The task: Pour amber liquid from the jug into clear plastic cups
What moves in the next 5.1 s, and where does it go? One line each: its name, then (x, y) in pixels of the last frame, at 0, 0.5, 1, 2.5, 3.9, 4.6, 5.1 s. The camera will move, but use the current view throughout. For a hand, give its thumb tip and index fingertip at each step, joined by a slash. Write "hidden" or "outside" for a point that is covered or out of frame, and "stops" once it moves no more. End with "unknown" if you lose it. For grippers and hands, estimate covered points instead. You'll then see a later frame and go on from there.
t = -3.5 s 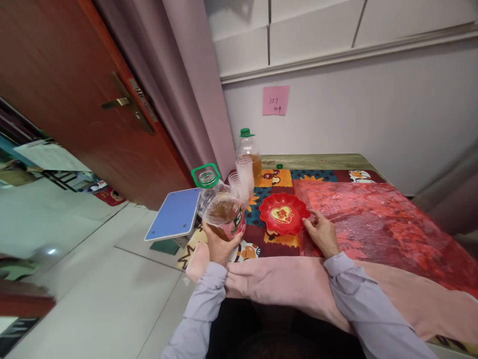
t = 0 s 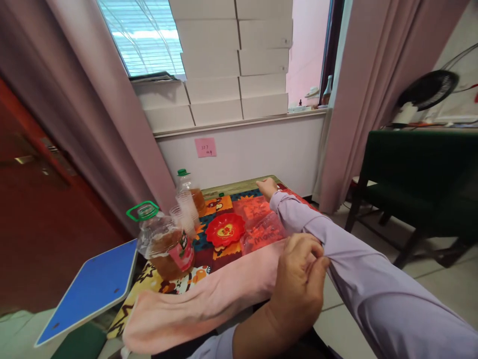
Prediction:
clear plastic cup: hidden hidden hidden hidden (171, 196) (204, 217) (216, 213)
left hand: (330, 257)/(323, 264) outside (321, 330)/(313, 300) (224, 256)/(218, 266) (220, 266)/(219, 274) (221, 264)/(219, 273) (216, 246)/(206, 244)
right hand: (254, 178)/(259, 177) (276, 174)/(276, 164) (254, 164)/(249, 177) (222, 218)/(232, 224) (188, 204)/(187, 205) (225, 226)/(225, 228) (232, 221)/(233, 215)

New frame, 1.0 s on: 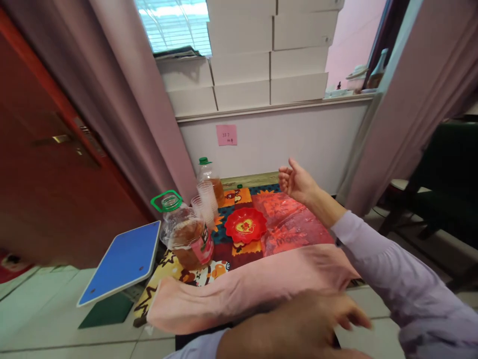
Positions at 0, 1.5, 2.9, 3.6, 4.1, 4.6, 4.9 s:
red scalloped plastic bowl: (245, 225) (243, 225) (245, 228) (245, 228) (245, 228) (246, 224) (253, 219)
clear plastic cup: hidden hidden (195, 186) (230, 213) (243, 211) (247, 204) (247, 204)
left hand: outside/(380, 349) (245, 254)/(239, 262) (239, 262)/(238, 270) (240, 260)/(238, 269) (237, 241)/(226, 237) (236, 233)/(228, 232) (243, 232)/(235, 228)
right hand: (289, 157)/(281, 172) (245, 213)/(254, 220) (209, 194)/(208, 194) (246, 220)/(246, 223) (254, 217)/(254, 210) (264, 218)/(262, 216) (272, 213)/(271, 216)

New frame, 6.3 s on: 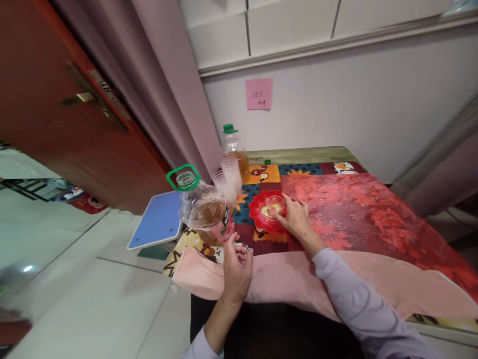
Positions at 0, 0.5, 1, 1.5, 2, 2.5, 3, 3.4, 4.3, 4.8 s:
large uncapped plastic jug with green handle: (208, 214) (208, 214) (207, 213) (211, 219) (214, 218) (220, 223) (224, 225) (223, 223) (225, 224) (218, 212)
left hand: (249, 248)/(238, 234) (200, 244)/(173, 232) (210, 229)/(205, 209) (223, 240)/(202, 220) (224, 234)/(203, 215) (225, 241)/(206, 215) (223, 247)/(202, 214) (222, 247)/(204, 216) unknown
right hand: (274, 213)/(282, 195) (259, 217)/(266, 195) (216, 240)/(227, 209) (225, 237)/(232, 214) (227, 245)/(235, 209) (233, 237)/(233, 214) (232, 239)/(240, 204) (241, 230)/(242, 201) (247, 222)/(242, 204) (253, 221)/(243, 202)

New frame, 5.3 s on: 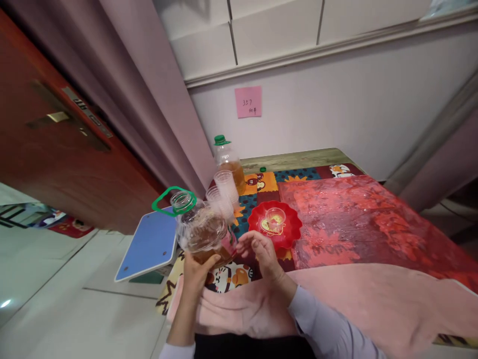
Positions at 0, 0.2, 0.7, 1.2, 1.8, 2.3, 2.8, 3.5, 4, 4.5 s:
large uncapped plastic jug with green handle: (209, 236) (207, 236) (207, 236) (206, 238) (213, 232) (222, 238) (226, 237) (228, 236) (230, 233) (231, 233)
right hand: (253, 240)/(241, 243) (274, 232)/(255, 250) (322, 204)/(294, 234) (231, 242)/(234, 223) (225, 253)/(231, 226) (227, 254)/(232, 230) (233, 248)/(232, 230) (238, 242)/(234, 231) (241, 240)/(237, 230) (243, 239)/(238, 230)

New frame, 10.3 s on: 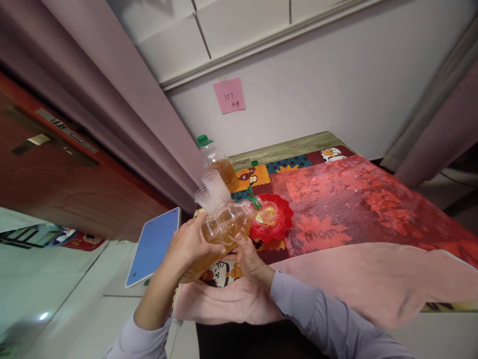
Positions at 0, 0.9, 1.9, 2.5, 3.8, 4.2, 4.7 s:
large uncapped plastic jug with green handle: (223, 228) (223, 229) (224, 225) (193, 240) stops
left hand: (221, 247)/(209, 216) (221, 245)/(212, 217) (223, 246)/(210, 217) (200, 250)/(193, 239) stops
right hand: (235, 233)/(230, 228) (236, 233)/(230, 228) (232, 237)/(232, 228) (222, 261)/(215, 237) (283, 219)/(290, 203) (264, 224)/(264, 199) (259, 222)/(261, 203)

